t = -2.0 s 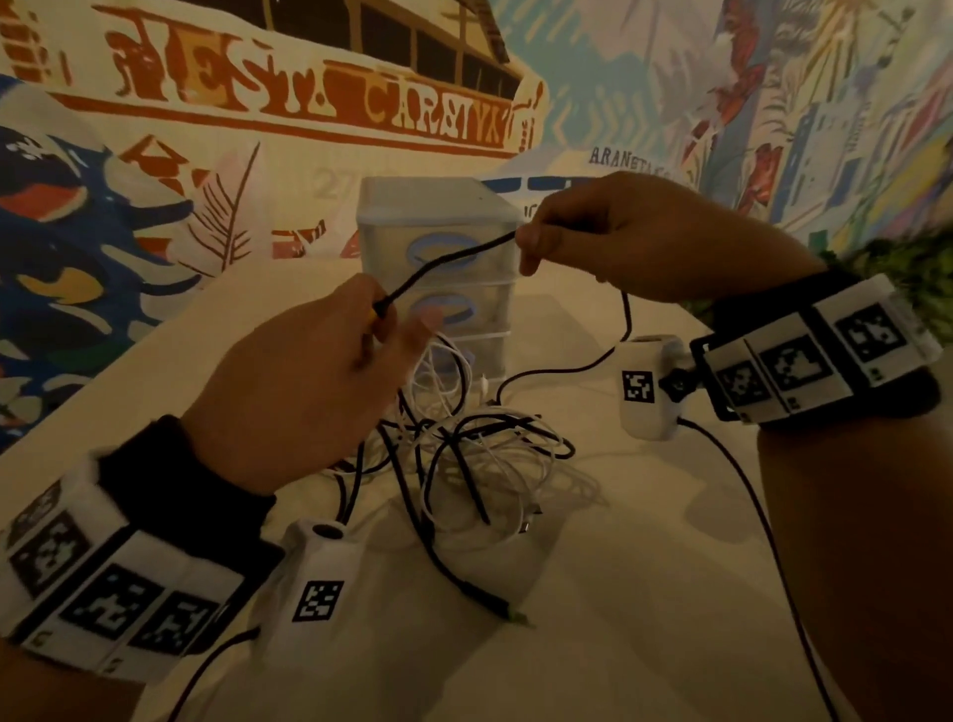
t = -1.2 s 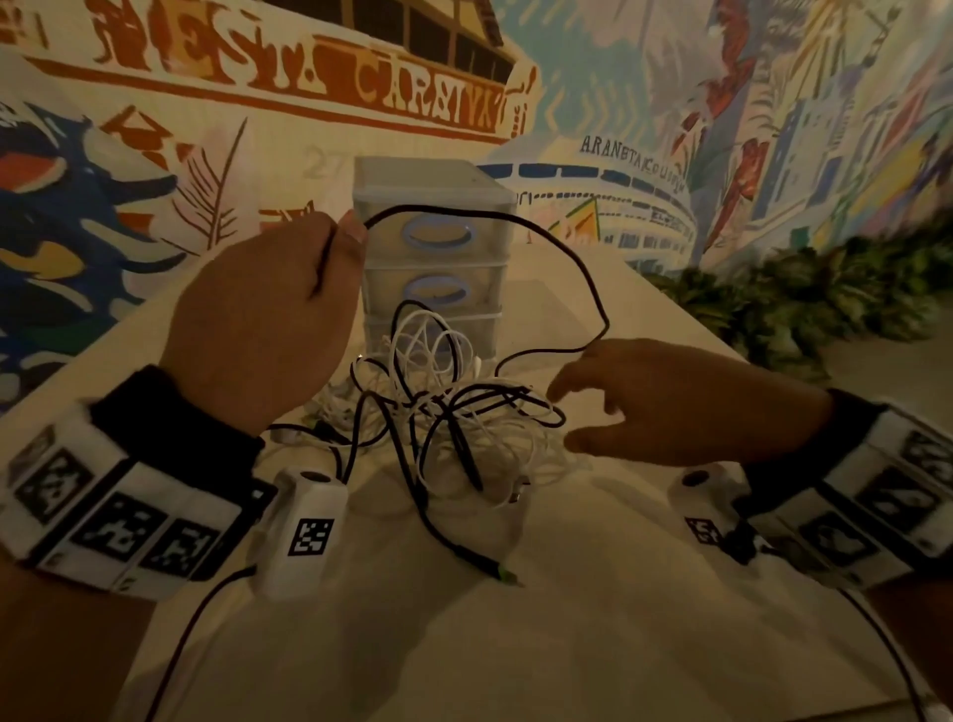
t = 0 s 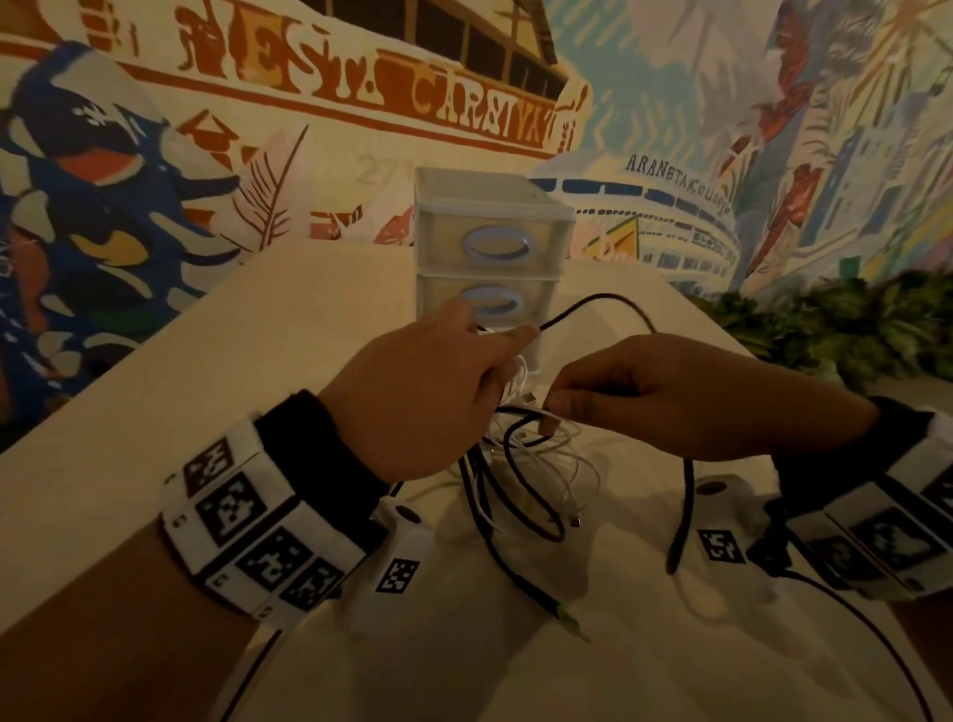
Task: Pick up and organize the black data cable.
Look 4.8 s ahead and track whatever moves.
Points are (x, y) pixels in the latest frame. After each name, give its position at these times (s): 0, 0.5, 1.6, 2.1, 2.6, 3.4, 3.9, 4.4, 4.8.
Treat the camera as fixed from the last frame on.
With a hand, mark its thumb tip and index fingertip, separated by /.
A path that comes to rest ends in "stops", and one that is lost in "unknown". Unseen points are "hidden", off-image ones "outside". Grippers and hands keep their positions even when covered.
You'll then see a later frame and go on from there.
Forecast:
black cable with gold plugs: (588, 299) (555, 358) (560, 339) (561, 352) (584, 350) (544, 304) (517, 301) (521, 250) (575, 327)
tangled white cables: (536, 454) (546, 448) (531, 426) (542, 439) (578, 434) (578, 456) stops
left hand: (511, 357)/(537, 316) (564, 402)/(517, 398) (503, 364)/(511, 350) (542, 373)/(525, 351) (584, 424)/(544, 415) (507, 308)/(509, 302) (495, 330)/(490, 261) (430, 231)/(427, 218) (535, 342)/(565, 279)
right hand: (555, 391)/(544, 427) (567, 353)/(574, 402) (608, 333)/(596, 381) (593, 339)/(593, 389) (630, 341)/(632, 388) (623, 378)/(600, 342) (574, 379)/(567, 384) (590, 387)/(605, 439) (584, 351)/(604, 408)

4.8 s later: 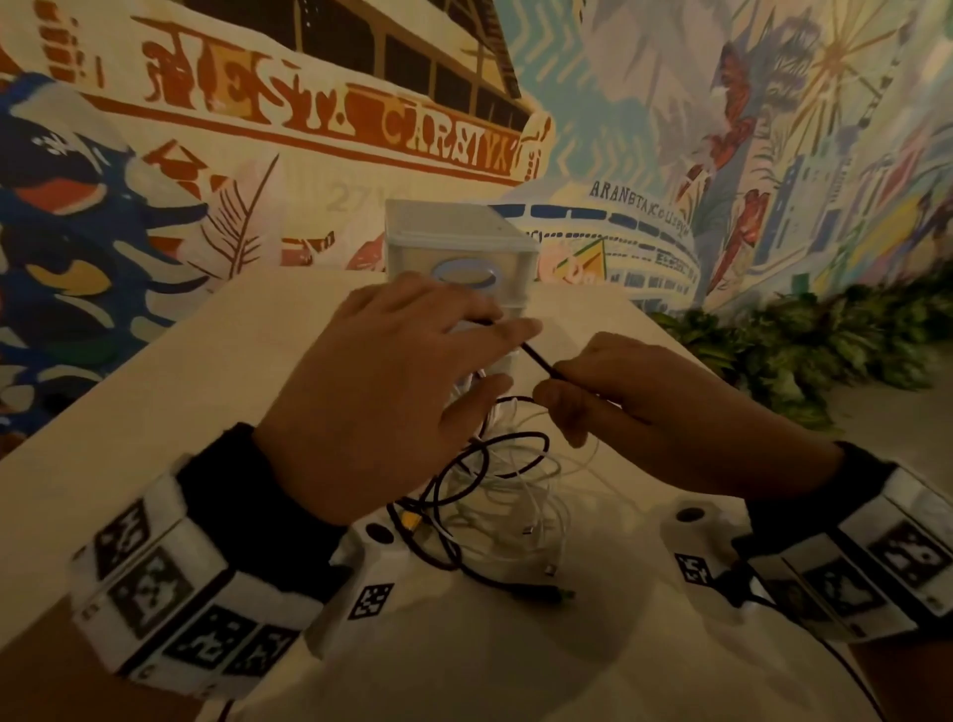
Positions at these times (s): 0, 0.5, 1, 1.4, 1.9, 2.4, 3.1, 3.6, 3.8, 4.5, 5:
black cable with gold plugs: (536, 357) (483, 292) (518, 331) (491, 299) (476, 249) (497, 218) (479, 239) (457, 255) (444, 212) (425, 173) (435, 227)
left hand: (499, 373)/(526, 312) (372, 253)/(377, 230) (450, 312)/(473, 290) (416, 262)/(428, 240) (366, 208)/(377, 206) (393, 240)/(392, 234) (398, 249)/(386, 242) (393, 260)/(362, 304) (401, 237)/(399, 292) (388, 219)/(381, 230) (407, 260)/(366, 244)
right hand: (545, 381)/(567, 433) (580, 376)/(578, 416) (544, 359)/(532, 393) (535, 359)/(531, 393) (564, 330)/(557, 354) (627, 294)/(615, 323) (680, 277)/(668, 316) (656, 330)/(648, 360) (597, 366)/(593, 385) (500, 428)/(504, 448) (526, 326)/(520, 353)

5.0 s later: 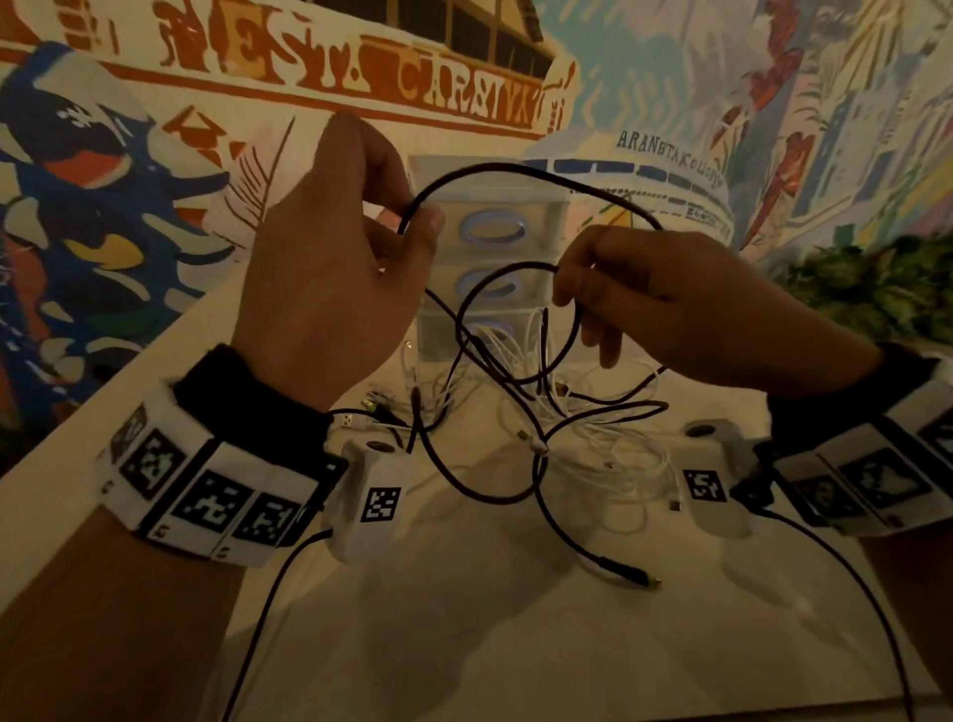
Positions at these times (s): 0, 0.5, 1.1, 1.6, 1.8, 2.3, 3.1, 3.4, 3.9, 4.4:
black cable with gold plugs: (469, 170) (498, 226) (449, 341) (447, 238) (457, 248) (420, 213) (441, 257) (424, 219) (449, 252) (429, 242)
black cable with green-tipped plugs: (543, 442) (543, 442) (543, 442) (507, 365) (501, 350) (498, 338) (491, 320) (493, 313) (503, 327) (496, 356)
left hand: (441, 205)/(399, 191) (546, 419)/(514, 377) (496, 355)/(497, 349) (389, 233)/(388, 234) (444, 271)/(454, 208) (357, 180)/(368, 170) (421, 252)/(435, 240) (364, 195)/(372, 170) (413, 267)/(443, 204) (387, 214)/(396, 194)
right hand: (563, 272)/(556, 300) (585, 242)/(579, 282) (571, 313)/(573, 321) (525, 291)/(527, 325) (502, 266)/(510, 305) (463, 272)/(474, 312) (451, 268)/(467, 306) (468, 267)/(480, 302) (459, 296)/(470, 316) (449, 288)/(450, 315)

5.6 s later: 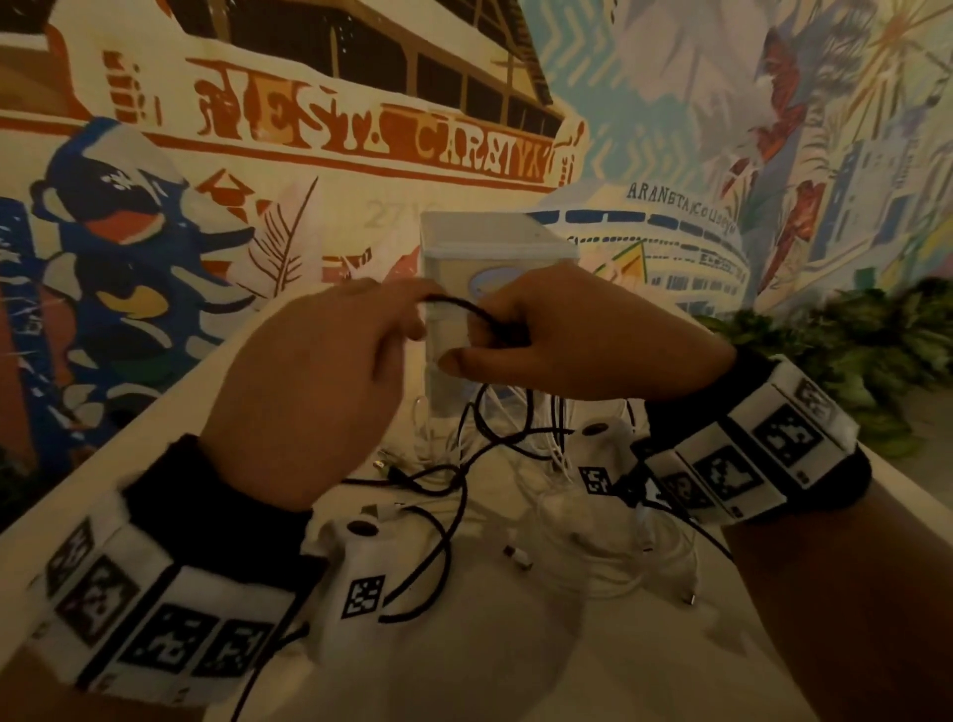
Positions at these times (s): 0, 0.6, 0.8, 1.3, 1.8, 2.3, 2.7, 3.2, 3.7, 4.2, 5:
black cable with gold plugs: (454, 301) (443, 272) (469, 327) (385, 254) (454, 334) (430, 314) (396, 261) (425, 283) (345, 328) (276, 385) (191, 382)
black cable with green-tipped plugs: (521, 439) (533, 425) (533, 436) (552, 437) (531, 444) stops
left hand: (398, 312)/(437, 291) (414, 322)/(399, 199) (468, 360)/(480, 298) (302, 237)/(308, 225) (430, 321)/(450, 309) (412, 334)/(430, 287) (333, 239)/(357, 253) (412, 354)/(400, 300) (283, 359)/(301, 379) (175, 418)/(188, 436) (108, 437)/(150, 440)
right hand: (447, 355)/(509, 370) (479, 328)/(499, 367) (464, 340)/(477, 377) (506, 348)/(525, 379) (462, 350)/(483, 384) (492, 336)/(507, 369) (499, 326)/(512, 358) (596, 205)/(592, 255) (527, 242)/(528, 288) (366, 593)/(379, 566) (314, 471)/(343, 442)

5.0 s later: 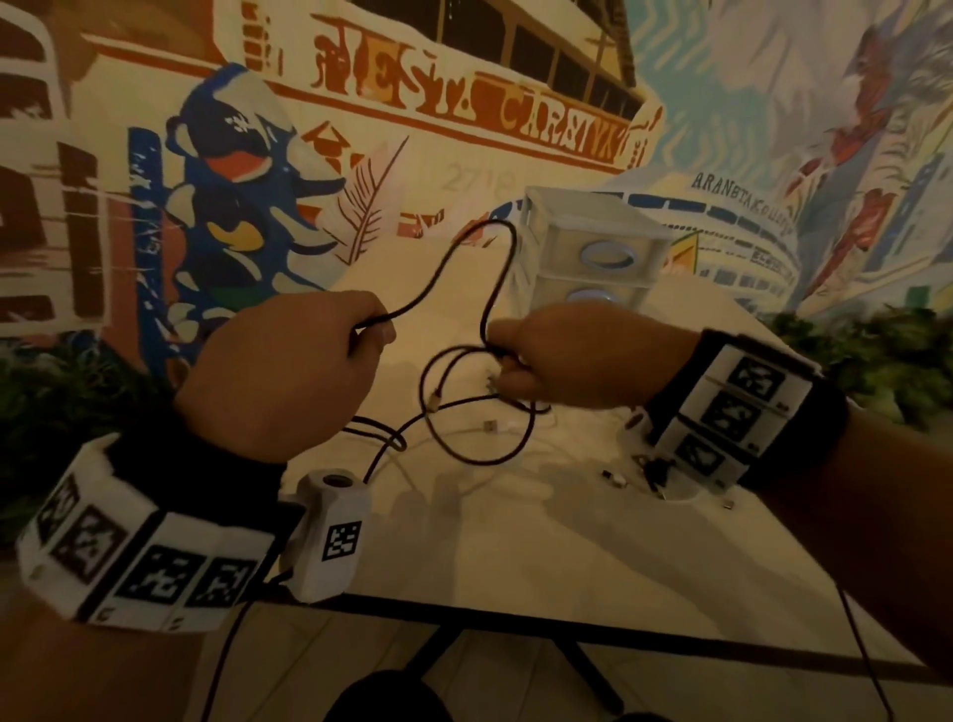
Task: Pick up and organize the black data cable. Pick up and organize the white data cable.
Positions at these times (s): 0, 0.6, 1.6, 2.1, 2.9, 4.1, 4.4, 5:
black cable with gold plugs: (424, 295) (479, 257) (527, 243) (606, 236) (658, 624) (634, 530) (648, 555) (550, 498)
left hand: (389, 321)/(395, 330) (448, 279)/(460, 302) (492, 274)/(509, 306) (596, 256)/(604, 275) (559, 458)/(555, 484) (652, 569)/(624, 577) (686, 583)/(675, 582) (525, 305)/(506, 327)
right hand: (492, 368)/(505, 353) (465, 341)/(494, 381) (518, 378)/(541, 404) (550, 338)/(542, 367) (702, 644)/(733, 688) (685, 514)/(672, 495) (707, 533)/(671, 472) (591, 584)/(588, 640)

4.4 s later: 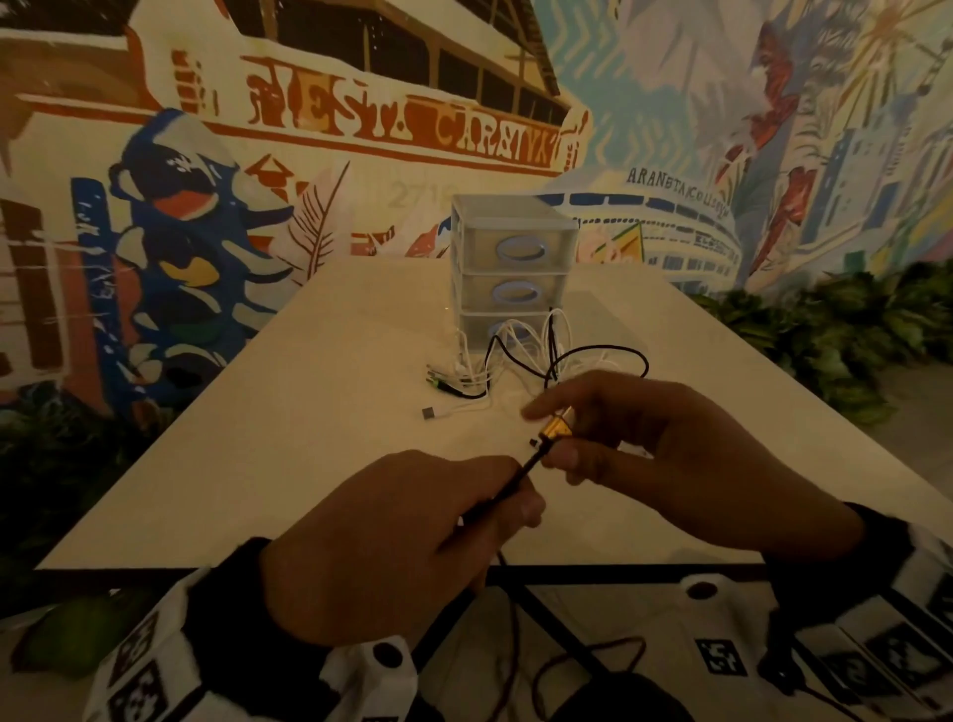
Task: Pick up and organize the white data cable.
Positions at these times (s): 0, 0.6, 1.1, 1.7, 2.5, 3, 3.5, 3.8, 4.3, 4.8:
black cable with gold plugs: (514, 479) (440, 449) (446, 411) (433, 435) (417, 443) (422, 454) (435, 446) (430, 445) (414, 430) (423, 433)
black cable with green-tipped plugs: (554, 365) (554, 365) (554, 365) (541, 369) (535, 309) (538, 317) (518, 309) (514, 313) (521, 339) (528, 377)
left hand: (538, 494)/(545, 502) (396, 289)/(384, 309) (305, 173)/(327, 246) (445, 273)/(432, 325) (430, 293)/(428, 337) (434, 298)/(442, 320) (445, 289)/(456, 285) (432, 277)/(422, 319) (419, 269)/(409, 316) (441, 312)/(429, 347)
right hand: (555, 453)/(528, 411) (488, 519)/(493, 569) (560, 580)/(565, 599) (481, 306)/(511, 315) (500, 275)/(505, 280) (499, 271)/(505, 274) (484, 258)/(478, 246) (476, 265)/(472, 252) (534, 299)/(520, 295) (550, 315)/(553, 319)

